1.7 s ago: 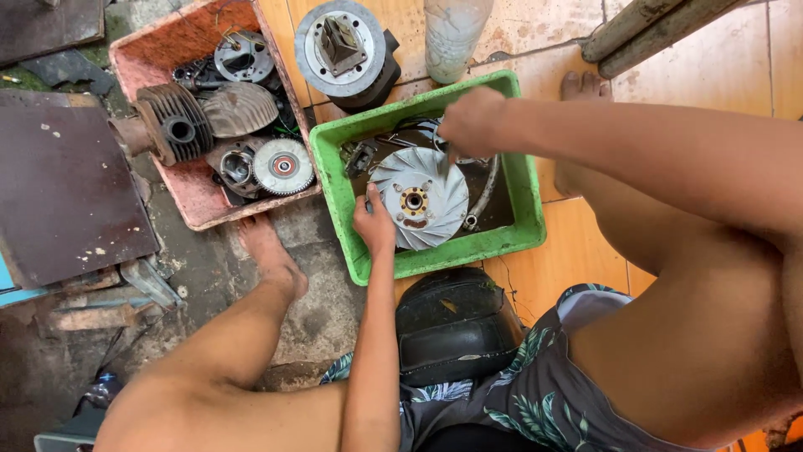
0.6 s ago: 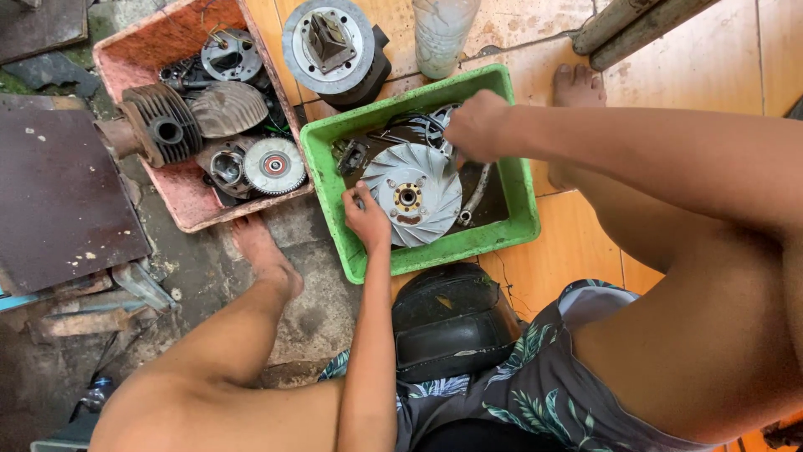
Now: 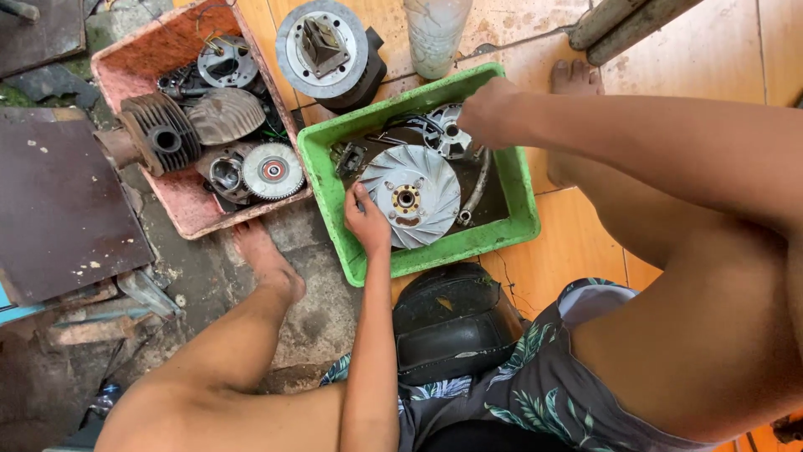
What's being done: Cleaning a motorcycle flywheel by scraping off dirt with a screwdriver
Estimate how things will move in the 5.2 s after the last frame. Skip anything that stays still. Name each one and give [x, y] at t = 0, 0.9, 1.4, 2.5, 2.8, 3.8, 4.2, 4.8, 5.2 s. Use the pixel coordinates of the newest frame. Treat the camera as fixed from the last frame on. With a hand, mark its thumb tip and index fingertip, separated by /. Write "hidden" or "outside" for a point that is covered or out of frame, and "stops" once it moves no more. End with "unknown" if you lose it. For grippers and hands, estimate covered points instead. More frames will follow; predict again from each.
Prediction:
orange-handled cleaning tool: [474, 143] [463, 170] [445, 201] [443, 185] [447, 182] [442, 124] [438, 148] [423, 127] [431, 136]
left hand: [358, 186]/[360, 180] [358, 186]/[359, 179] [359, 186]/[360, 178] [360, 185]/[362, 178] [359, 186]/[361, 179] [357, 185]/[360, 177] [358, 185]/[359, 177] [358, 185]/[360, 177] [370, 167]/[371, 157]
right hand: [488, 136]/[492, 130] [477, 163]/[485, 154] [447, 203]/[471, 203] [452, 167]/[461, 168] [460, 168]/[466, 168] [454, 117]/[460, 113] [447, 143]/[456, 131] [451, 115]/[454, 123] [450, 123]/[448, 123]

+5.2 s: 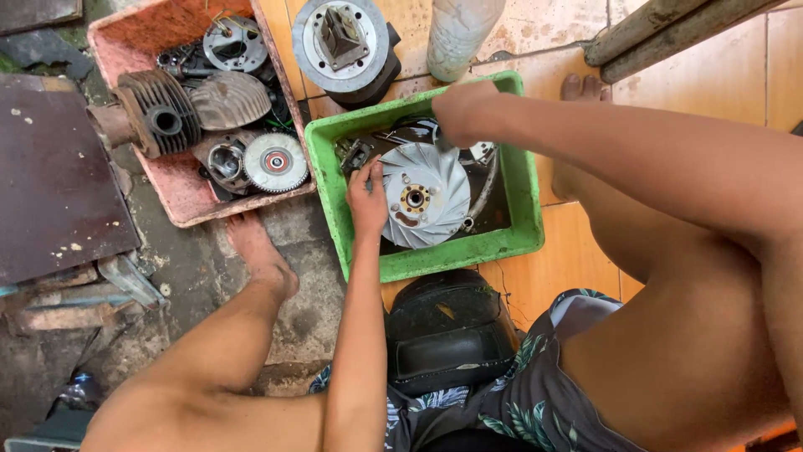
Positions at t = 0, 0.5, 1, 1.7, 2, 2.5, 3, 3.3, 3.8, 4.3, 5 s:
orange-handled cleaning tool: [444, 139] [457, 175] [469, 182] [450, 190] [461, 182] [471, 191] [456, 198] [465, 196] [459, 198] [479, 174] [471, 171]
left hand: [377, 166]/[378, 155] [395, 146]/[396, 146] [398, 152]/[372, 147] [400, 165]/[377, 159] [402, 166]/[377, 160] [415, 163]/[391, 148] stops
right hand: [465, 128]/[462, 128] [458, 166]/[469, 162] [472, 184]/[491, 173] [462, 181]/[470, 187] [467, 171]/[487, 173] [472, 187]/[497, 186] [461, 193]/[478, 191] [477, 192]/[490, 190] [472, 193]/[488, 193] [497, 179]/[512, 177] [486, 165]/[502, 162]

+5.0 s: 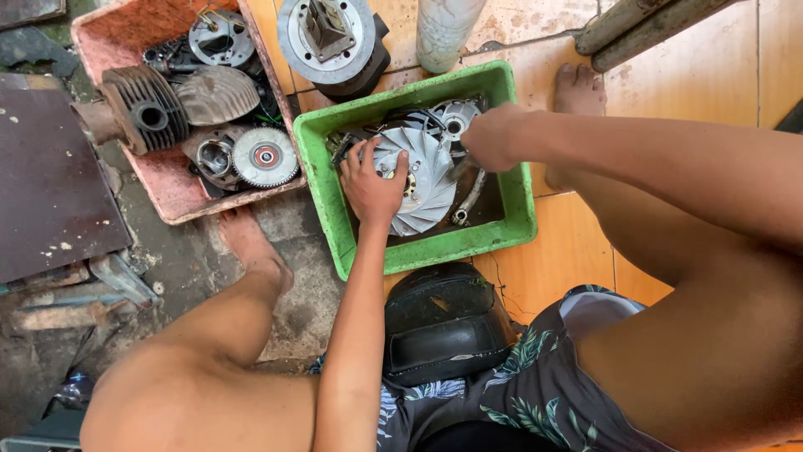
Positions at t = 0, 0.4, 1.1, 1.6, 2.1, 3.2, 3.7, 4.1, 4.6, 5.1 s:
orange-handled cleaning tool: [462, 164] [449, 178] [476, 146] [444, 184] [452, 174] [464, 129] [449, 160] [469, 135] [459, 144] [442, 173]
right hand: [477, 158]/[492, 155] [457, 168]/[475, 168] [494, 141]/[503, 140] [452, 174]/[477, 173] [455, 168]/[482, 164] [475, 139]/[502, 135] [453, 152]/[484, 150] [483, 123]/[494, 126] [451, 150]/[490, 134] [447, 168]/[467, 167]

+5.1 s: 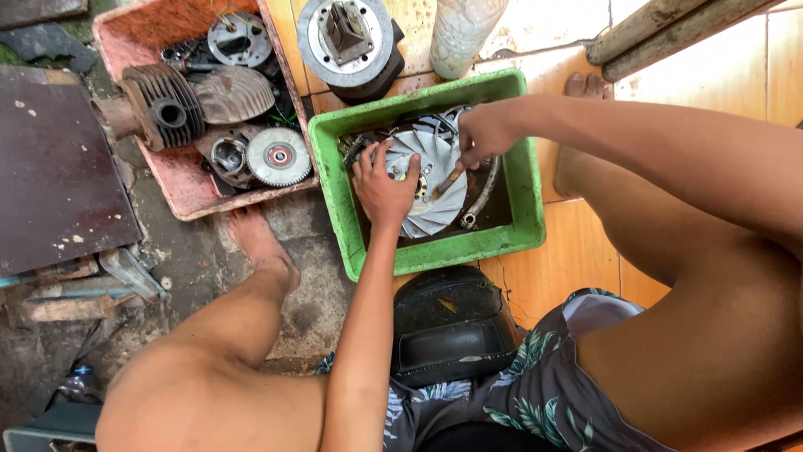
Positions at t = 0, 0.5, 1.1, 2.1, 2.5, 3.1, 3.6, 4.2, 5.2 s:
orange-handled cleaning tool: [453, 175] [469, 131] [461, 118] [461, 137] [462, 172] [489, 157] [477, 181] [493, 165] [478, 141]
left hand: [416, 154]/[394, 144] [415, 154]/[392, 144] [418, 159]/[394, 145] [408, 146]/[376, 145] [427, 153]/[400, 134] [425, 151]/[396, 132] [424, 163]/[395, 146] [418, 159]/[392, 151] [407, 159]/[387, 155]
right hand: [459, 169]/[478, 169] [489, 131]/[504, 137] [485, 114]/[492, 121] [485, 138]/[493, 135] [464, 172]/[476, 167] [500, 157]/[512, 155] [483, 179]/[492, 173] [507, 170]/[515, 169] [492, 151]/[499, 152]

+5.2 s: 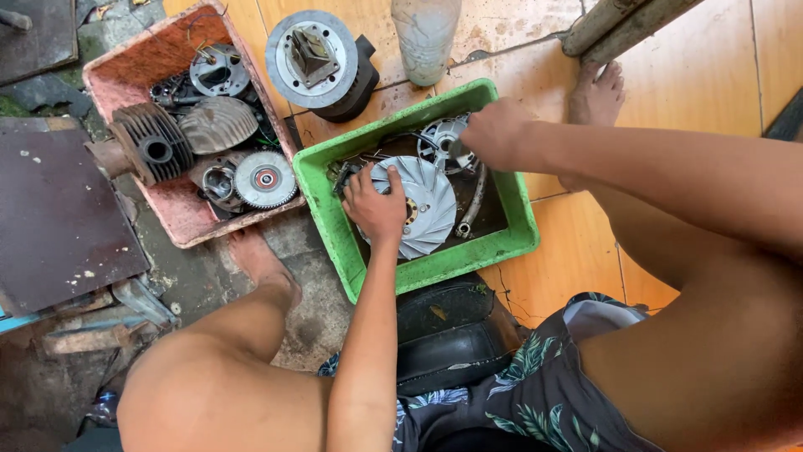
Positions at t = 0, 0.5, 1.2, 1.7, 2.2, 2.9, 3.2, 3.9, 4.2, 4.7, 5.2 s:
orange-handled cleaning tool: [462, 146] [452, 172] [432, 140] [439, 159] [427, 157] [430, 125] [437, 155] [434, 147] [413, 140] [429, 173] [408, 143]
right hand: [476, 154]/[484, 154] [463, 167]/[477, 160] [456, 140]/[463, 137] [449, 143]/[457, 139] [449, 141]/[447, 145] [457, 130]/[457, 131] [441, 155]/[448, 148] [434, 152]/[452, 151] [425, 146]/[439, 141] [428, 182]/[446, 164] [427, 155]/[428, 152]

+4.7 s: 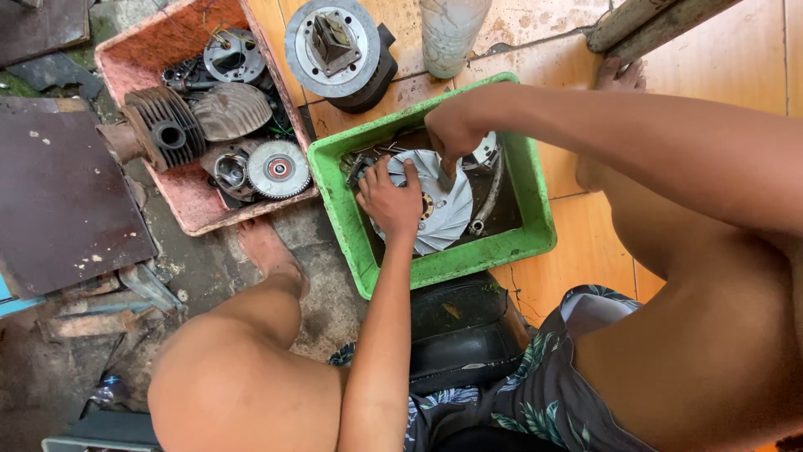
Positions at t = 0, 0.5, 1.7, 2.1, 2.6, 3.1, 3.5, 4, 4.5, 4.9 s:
orange-handled cleaning tool: [448, 169] [426, 139] [422, 125] [425, 143] [443, 134] [432, 137] [434, 133] [430, 132] [418, 137] [409, 132]
left hand: [408, 160]/[389, 158] [406, 161]/[388, 158] [402, 160]/[389, 158] [402, 162]/[389, 157] [403, 161]/[390, 159] [404, 162]/[390, 160] [402, 162]/[390, 159] [389, 164]/[382, 157] stops
right hand: [446, 179]/[465, 161] [446, 151]/[446, 147] [426, 136]/[435, 128] [417, 157]/[426, 155] [428, 143]/[442, 149] [421, 152]/[436, 152] [426, 146]/[435, 148] [420, 150]/[438, 150] [408, 149]/[414, 146] [400, 142]/[420, 136]

